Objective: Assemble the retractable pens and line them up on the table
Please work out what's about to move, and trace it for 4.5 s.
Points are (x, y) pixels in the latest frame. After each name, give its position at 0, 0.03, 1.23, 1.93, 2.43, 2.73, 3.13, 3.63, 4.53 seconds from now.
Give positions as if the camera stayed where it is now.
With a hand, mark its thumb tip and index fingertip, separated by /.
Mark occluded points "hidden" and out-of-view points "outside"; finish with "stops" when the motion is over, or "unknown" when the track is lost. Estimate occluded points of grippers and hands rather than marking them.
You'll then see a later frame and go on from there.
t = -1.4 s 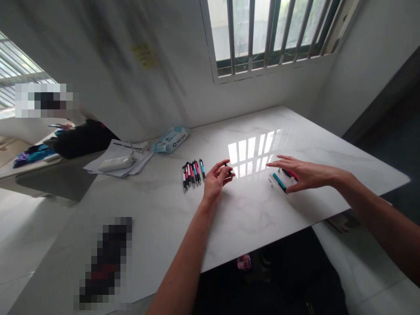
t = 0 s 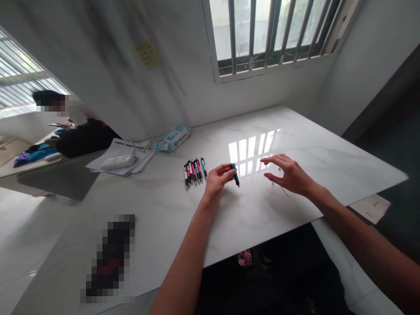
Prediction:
teal pen barrel: (236, 174) (235, 174) (233, 173) (232, 169) (232, 167) (233, 169) (235, 170) (237, 175) (228, 167)
thin ink refill: (282, 188) (282, 188) (282, 188) (279, 183) (277, 180) (276, 179) (276, 174) (256, 148) (232, 159)
right hand: (267, 174)/(259, 162) (270, 172)/(264, 162) (242, 159)/(241, 159) (237, 167)/(232, 163) (267, 176)/(268, 176) (283, 186)/(284, 186) (283, 179)/(283, 183) (248, 161)/(249, 160) (272, 178)/(271, 181)

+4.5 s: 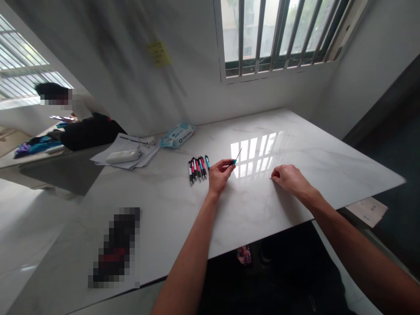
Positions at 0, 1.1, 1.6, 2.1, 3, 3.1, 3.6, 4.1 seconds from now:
teal pen barrel: (232, 164) (223, 166) (222, 166) (223, 166) (225, 169) (225, 169) (220, 167) (218, 167)
black pen grip: hidden hidden hidden hidden (231, 165) (232, 165) (243, 145) (240, 154)
small metal spring: (271, 179) (244, 148) (241, 151) (241, 151) hidden hidden hidden hidden
left hand: (237, 165)/(235, 161) (226, 166)/(227, 162) (225, 165)/(226, 162) (226, 166)/(227, 162) (238, 167)/(231, 163) (238, 167)/(230, 162) (224, 165)/(225, 162) (221, 166)/(222, 163)
right hand: (274, 177)/(273, 180) (245, 147)/(244, 146) (243, 151)/(242, 146) (242, 151)/(242, 147) (234, 167)/(233, 164) (234, 166)/(233, 165) (246, 144)/(242, 148) (242, 154)/(239, 154)

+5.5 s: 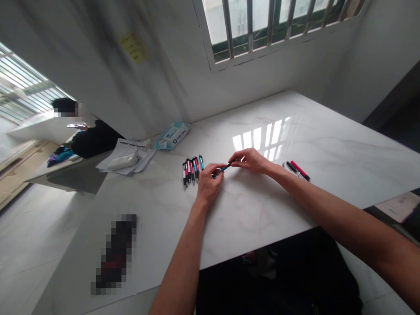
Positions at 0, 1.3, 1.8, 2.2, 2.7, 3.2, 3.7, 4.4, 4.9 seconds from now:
teal pen barrel: (219, 172) (219, 174) (219, 174) (220, 174) (221, 174) (223, 161) (208, 158) (204, 161) (204, 161)
black pen grip: (228, 165) (228, 169) (227, 168) (228, 169) (227, 170) (230, 164) hidden hidden (202, 169)
left hand: (223, 171)/(227, 167) (227, 171)/(226, 169) (227, 172)/(226, 168) (227, 172)/(226, 169) (227, 173)/(227, 170) (223, 172)/(228, 170) (209, 170)/(213, 163) (217, 170)/(222, 167) (219, 169)/(224, 167)
right hand: (231, 165)/(229, 164) (231, 169)/(230, 168) (230, 170)/(231, 170) (230, 171)/(232, 171) (231, 170)/(233, 171) (234, 166)/(233, 164) (216, 169)/(216, 166) (270, 166)/(251, 153) (292, 173)/(277, 162)

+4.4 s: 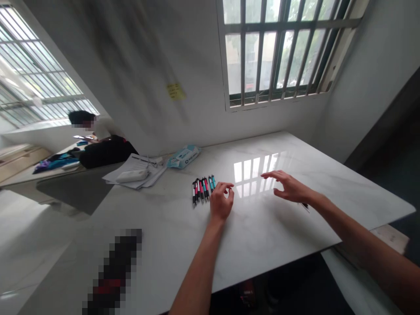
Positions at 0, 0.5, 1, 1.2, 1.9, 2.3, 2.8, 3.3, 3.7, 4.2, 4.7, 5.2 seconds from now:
black pen grip: (291, 194) (291, 194) (287, 187) (279, 181) (237, 189) (237, 189) (233, 188) (235, 190) stops
silver pen tip: hidden hidden hidden hidden hidden (269, 177) (239, 185) stops
left hand: (229, 190)/(234, 187) (231, 189)/(235, 187) (232, 189)/(237, 188) (238, 188)/(239, 189) (242, 190)/(240, 189) (238, 190)/(239, 188) (236, 190)/(237, 187) (239, 190)/(239, 188) (240, 190)/(240, 189) stops
right hand: (276, 190)/(260, 177) (295, 198)/(281, 187) (289, 192)/(281, 184) (279, 188)/(271, 176) (275, 190)/(270, 184) (271, 182)/(268, 180) (241, 187)/(238, 180) (242, 188)/(239, 183) (241, 188)/(240, 184) (241, 188)/(241, 191) (242, 189)/(242, 191) (242, 187)/(245, 193)

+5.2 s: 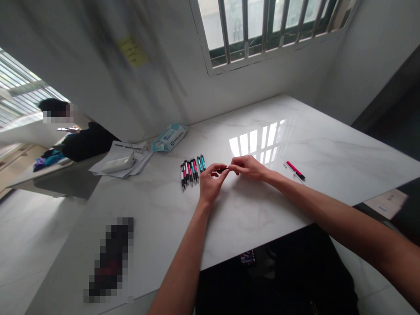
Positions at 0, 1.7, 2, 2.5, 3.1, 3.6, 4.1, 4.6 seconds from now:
red pen barrel: (295, 170) (291, 166) (242, 168) (220, 180) (220, 180) (220, 180) (219, 175) (225, 172)
small white pen plunger: (285, 165) (285, 165) (285, 165) (285, 165) (286, 168) (276, 158) (232, 162) (232, 164)
right hand: (229, 167)/(234, 173) (297, 172)/(283, 151) (256, 173)/(245, 145) (237, 185)/(224, 159) (287, 175)/(289, 168) (274, 162)/(275, 156) (232, 163)/(233, 161) (232, 165)/(233, 166)

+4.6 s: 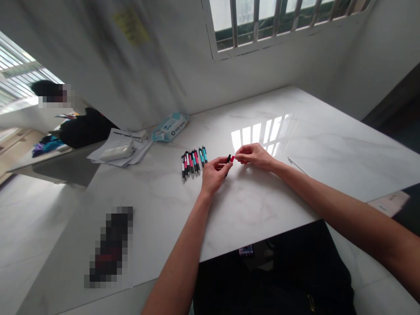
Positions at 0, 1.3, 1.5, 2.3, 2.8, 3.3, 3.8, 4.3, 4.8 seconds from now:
black pen grip: (228, 158) (229, 159) (230, 158) (220, 155) (224, 158) (224, 156) (228, 160) stops
thin ink refill: (297, 166) (297, 166) (297, 166) (293, 166) (288, 157) (291, 153) (245, 137) (224, 156) (226, 152)
left hand: (234, 162)/(233, 160) (234, 163)/(233, 160) (234, 163)/(233, 160) (226, 158)/(225, 154) (229, 160)/(229, 156) (230, 160)/(229, 157) (234, 163)/(233, 159) (236, 165)/(234, 160) (232, 162)/(232, 158)
right hand: (234, 157)/(236, 159) (235, 153)/(234, 151) (234, 155)/(232, 157) (296, 172)/(303, 167) (295, 159)/(297, 161) (302, 153)/(302, 155) (244, 146)/(244, 145) (232, 160)/(231, 156) (288, 161)/(287, 162)

